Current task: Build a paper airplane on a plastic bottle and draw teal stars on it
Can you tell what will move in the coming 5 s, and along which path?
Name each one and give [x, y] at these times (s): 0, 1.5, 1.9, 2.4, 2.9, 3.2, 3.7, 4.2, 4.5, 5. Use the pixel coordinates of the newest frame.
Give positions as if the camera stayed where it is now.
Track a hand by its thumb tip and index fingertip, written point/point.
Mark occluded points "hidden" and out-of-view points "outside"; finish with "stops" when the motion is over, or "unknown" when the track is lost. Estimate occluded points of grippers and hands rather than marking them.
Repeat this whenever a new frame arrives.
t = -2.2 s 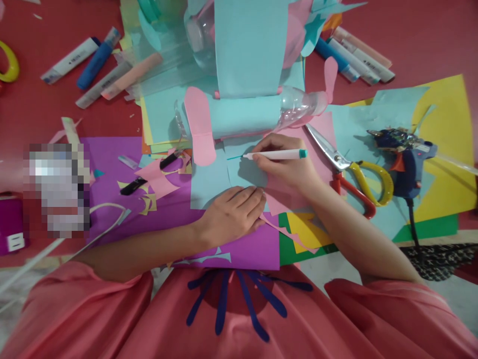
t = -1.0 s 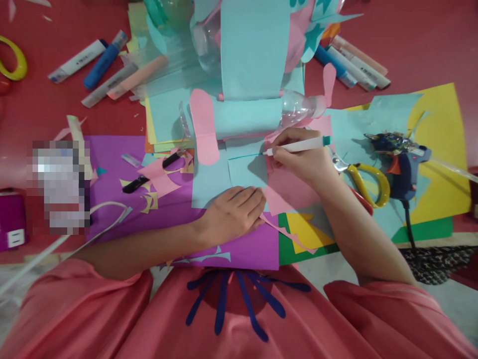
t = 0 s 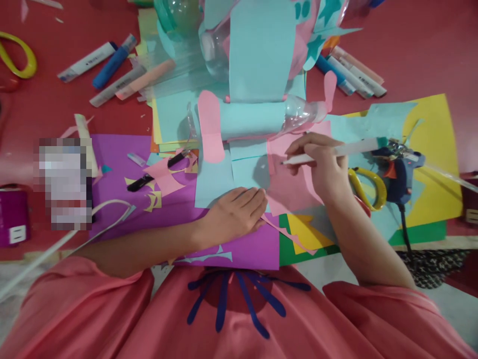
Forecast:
white marker with teal end: [338, 152] [295, 176] [289, 184] [278, 195] [275, 201] [274, 202] [290, 174] [280, 157] stops
left hand: [264, 214]/[265, 200] [267, 238]/[265, 208] [267, 237]/[267, 208] [265, 238]/[265, 211] [263, 241]/[264, 216] [262, 241]/[261, 218] [264, 238]/[268, 209] stops
right hand: [302, 150]/[289, 158] [271, 170]/[275, 173] [264, 178]/[267, 182] [256, 190]/[258, 196] [252, 195]/[253, 201] [250, 198]/[251, 204] [266, 173]/[264, 169] [261, 156]/[258, 154] stops

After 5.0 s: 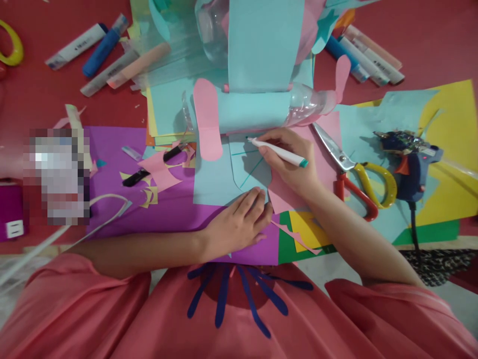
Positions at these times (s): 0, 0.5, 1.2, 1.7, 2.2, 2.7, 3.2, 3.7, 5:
white marker with teal end: [279, 152] [279, 152] [278, 158] [277, 164] [276, 170] [274, 178] [300, 161] [283, 148] [287, 155]
right hand: [259, 149]/[257, 148] [259, 150]/[256, 149] [259, 153]/[259, 161] [256, 157]/[259, 168] [253, 165]/[259, 176] [251, 178]/[254, 184] [295, 151]/[269, 172] [266, 144]/[261, 143] [273, 153]/[268, 159]

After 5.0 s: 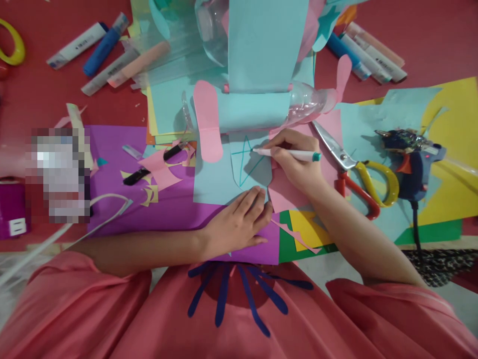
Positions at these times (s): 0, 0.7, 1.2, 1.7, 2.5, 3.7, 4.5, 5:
white marker with teal end: [288, 154] [298, 156] [301, 160] [301, 161] [305, 155] [267, 160] [281, 163] [289, 162]
right hand: [273, 152]/[268, 157] [281, 156]/[283, 167] [285, 161]/[291, 170] [283, 163]/[293, 172] [291, 139]/[283, 162] [255, 161]/[246, 163] [266, 163]/[266, 170] [274, 164]/[278, 171]

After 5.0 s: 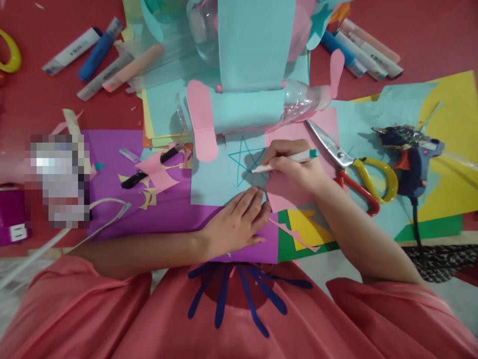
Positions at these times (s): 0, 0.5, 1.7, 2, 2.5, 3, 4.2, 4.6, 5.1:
white marker with teal end: [285, 162] [292, 162] [294, 148] [300, 157] [296, 164] [287, 169] [289, 164] [292, 161] [293, 161]
right hand: [270, 164]/[275, 172] [278, 163]/[288, 169] [287, 139]/[277, 153] [269, 154]/[272, 162] [262, 161]/[271, 167] [257, 167]/[273, 173] [259, 162]/[275, 170] [261, 161]/[276, 170] [264, 165]/[279, 171]

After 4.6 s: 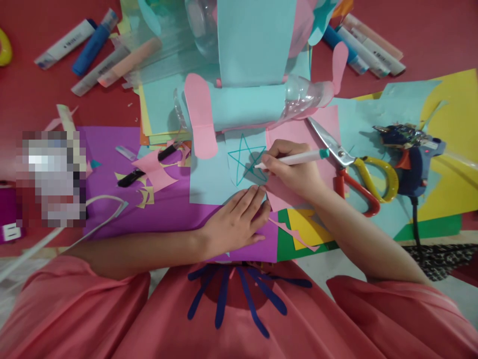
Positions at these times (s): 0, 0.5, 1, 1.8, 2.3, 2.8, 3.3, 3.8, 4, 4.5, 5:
right hand: [261, 159]/[276, 168] [264, 163]/[279, 170] [262, 161]/[277, 169] [262, 160]/[278, 167] [264, 155]/[275, 165] [266, 166]/[281, 170] [270, 156]/[274, 158] [265, 154]/[281, 164] [266, 157]/[284, 165] [266, 165]/[284, 171] [267, 159]/[287, 167]

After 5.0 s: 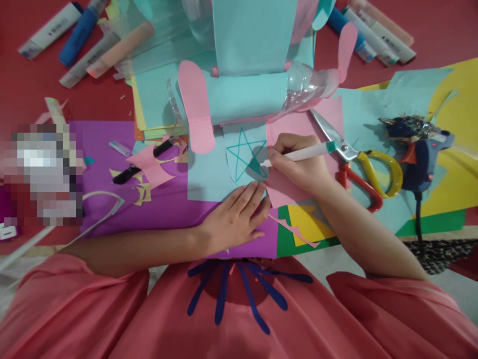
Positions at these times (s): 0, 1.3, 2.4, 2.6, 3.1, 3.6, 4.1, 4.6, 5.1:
white marker with teal end: [300, 155] [302, 154] [301, 155] [300, 156] [301, 155] [302, 151] [276, 169] [274, 170] [274, 176]
right hand: [267, 154]/[287, 163] [268, 154]/[287, 163] [271, 161]/[287, 166] [270, 159]/[287, 165] [268, 160]/[288, 166] [265, 146]/[271, 150] [251, 168]/[255, 166] [250, 169]/[255, 170] [249, 177]/[253, 180]

